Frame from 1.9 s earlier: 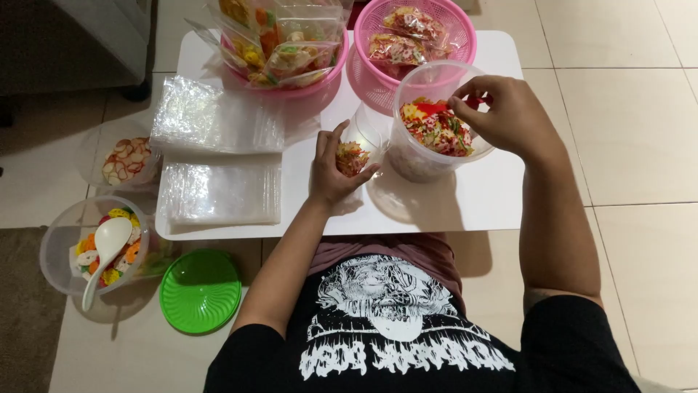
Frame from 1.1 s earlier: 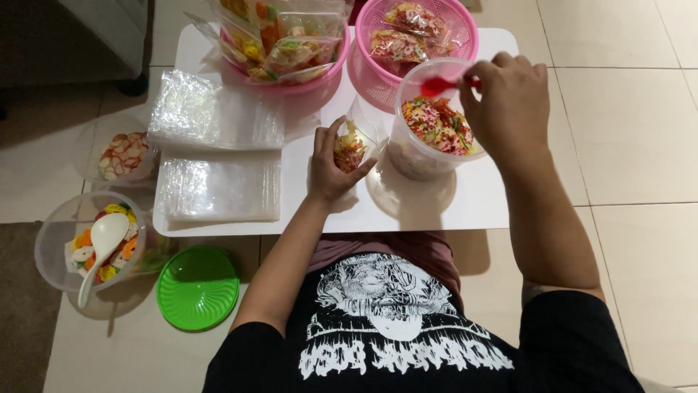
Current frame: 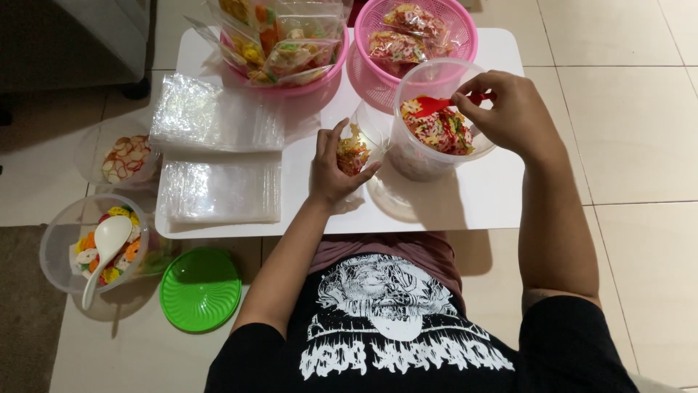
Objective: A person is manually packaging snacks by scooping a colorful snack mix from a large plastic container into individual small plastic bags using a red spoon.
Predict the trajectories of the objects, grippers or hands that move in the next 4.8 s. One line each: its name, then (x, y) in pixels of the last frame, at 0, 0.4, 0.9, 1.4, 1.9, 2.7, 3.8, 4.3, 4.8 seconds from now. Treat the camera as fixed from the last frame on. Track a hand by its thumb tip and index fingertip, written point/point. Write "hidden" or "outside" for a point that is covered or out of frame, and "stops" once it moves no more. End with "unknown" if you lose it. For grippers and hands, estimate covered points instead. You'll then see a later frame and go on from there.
red plastic spoon: (450, 103) (442, 93) (455, 106) (530, 116) stops
large clear plastic container of snack mix: (438, 122) (438, 122) (438, 122) (444, 117) (483, 111) stops
small clear plastic bag of snacks: (358, 148) (359, 148) (353, 145) (337, 140) (349, 140) (370, 152) (370, 158) (373, 164) (377, 164)
left hand: (379, 167)/(347, 123) (381, 170)/(347, 122) (382, 169)/(332, 112) (370, 153)/(331, 140) (378, 162)/(355, 138) (371, 198)/(336, 143) (351, 176)/(351, 167) (356, 188)/(351, 169) (363, 197)/(358, 173)
right hand: (456, 98)/(459, 99) (444, 91)/(449, 90) (477, 115)/(462, 107) (415, 153)/(422, 139) (450, 154)/(474, 143) (369, 182)/(375, 164) (362, 182)/(376, 170) (369, 179)/(378, 172) (370, 182)/(383, 167)

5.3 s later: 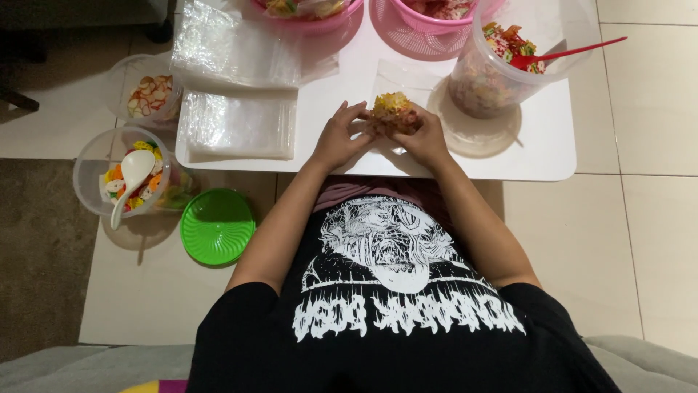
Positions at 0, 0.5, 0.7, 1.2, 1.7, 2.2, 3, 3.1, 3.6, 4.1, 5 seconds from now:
small clear plastic bag of snacks: (396, 106) (397, 111) (394, 110) (403, 93) (393, 99) (380, 103) (381, 107) (380, 111) (384, 112) stops
left hand: (374, 135)/(371, 119) (379, 138)/(372, 118) (377, 133)/(374, 118) (364, 125)/(356, 88) (363, 124)/(364, 98) (366, 122)/(368, 107) (375, 134)/(368, 109) (379, 140)/(372, 111) (382, 150)/(372, 113) (381, 150)/(369, 117) (382, 138)/(367, 101)
right hand: (378, 135)/(391, 113) (377, 125)/(397, 134) (381, 125)/(390, 113) (389, 103)/(406, 87) (376, 120)/(389, 101) (374, 127)/(381, 111) (371, 126)/(384, 113) (371, 130)/(386, 115) (374, 133)/(383, 113) (376, 131)/(384, 115) (382, 135)/(388, 108)

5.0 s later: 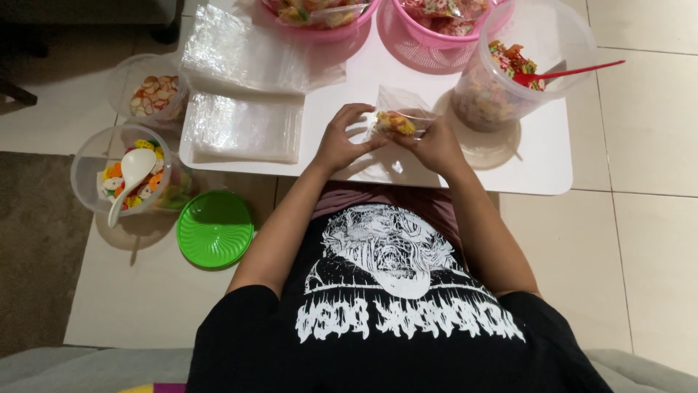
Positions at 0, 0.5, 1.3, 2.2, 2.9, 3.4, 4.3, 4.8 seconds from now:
red plastic spoon: (565, 73) (565, 73) (565, 73) (489, 99) (472, 74) (452, 87) (464, 64) (443, 66)
small clear plastic bag of snacks: (397, 120) (391, 120) (366, 116) (366, 122) stops
left hand: (388, 145)/(374, 108) (377, 141)/(375, 116) (388, 143)/(358, 87) (388, 144)/(363, 94) (388, 144)/(364, 94) (387, 143)/(361, 95) stops
right hand: (389, 141)/(396, 116) (382, 142)/(389, 117) (427, 113)/(429, 99) (479, 89)/(495, 65) (502, 74)/(495, 86) (463, 88)/(459, 93) (474, 59)/(469, 59) (450, 59)/(457, 61)

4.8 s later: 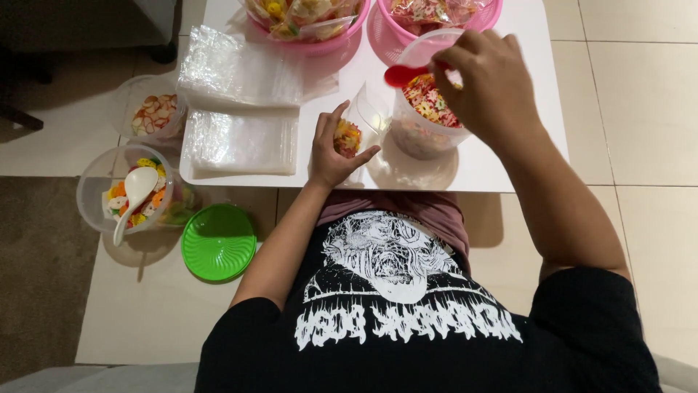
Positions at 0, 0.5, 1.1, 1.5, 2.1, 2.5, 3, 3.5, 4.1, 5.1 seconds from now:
red plastic spoon: (428, 71) (462, 101) (455, 96) (453, 72) (459, 63) (455, 95) (446, 82) (445, 65) (464, 106) (452, 90)
right hand: (434, 64)/(440, 66) (477, 104)/(471, 119) (454, 97)/(458, 98) (467, 68)/(461, 70) (468, 54)/(472, 55) (455, 91)/(458, 93) (450, 81)/(450, 78) (454, 61)/(458, 60) (476, 103)/(474, 102) (463, 88)/(458, 90)

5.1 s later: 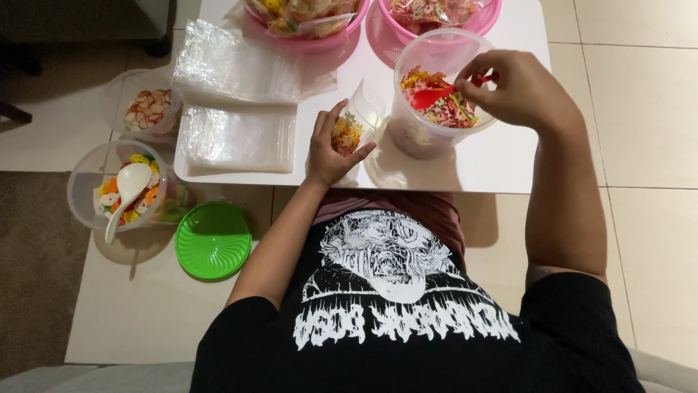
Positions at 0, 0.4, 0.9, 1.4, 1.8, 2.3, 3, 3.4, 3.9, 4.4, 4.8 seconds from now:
red plastic spoon: (452, 90) (461, 83) (446, 83) (453, 68) (437, 68) (460, 60) (446, 82) (436, 67) (461, 77) (444, 88) (451, 75)
right hand: (462, 88)/(458, 89) (479, 77)/(474, 82) (454, 82)/(450, 81) (468, 63)/(467, 66) (448, 62)/(449, 63) (473, 51)/(479, 56) (448, 80)/(452, 84) (446, 61)/(454, 65) (478, 61)/(478, 69) (447, 85)/(449, 86) (462, 69)/(460, 73)

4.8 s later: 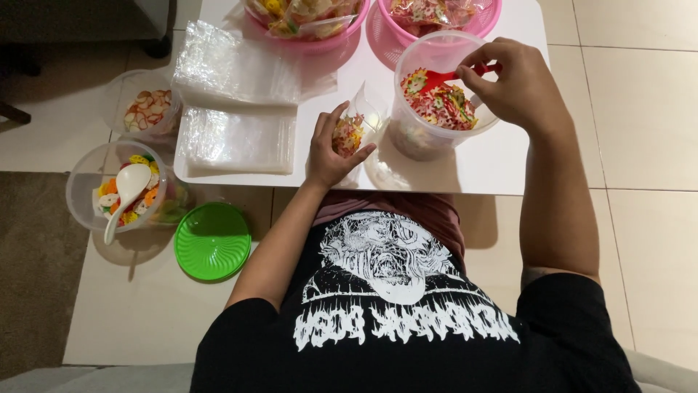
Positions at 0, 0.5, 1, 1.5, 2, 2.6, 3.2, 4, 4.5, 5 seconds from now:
red plastic spoon: (452, 76) (416, 74) (454, 102) (445, 88) (436, 70) (455, 103) (445, 101) (439, 99) (448, 88) (449, 75)
right hand: (463, 71)/(461, 75) (421, 69)/(428, 70) (462, 105)/(479, 113) (453, 85)/(453, 88) (442, 65)/(446, 69) (461, 103)/(472, 107) (440, 102)/(445, 102) (445, 94)/(446, 95) (451, 84)/(453, 85) (458, 70)/(462, 77)

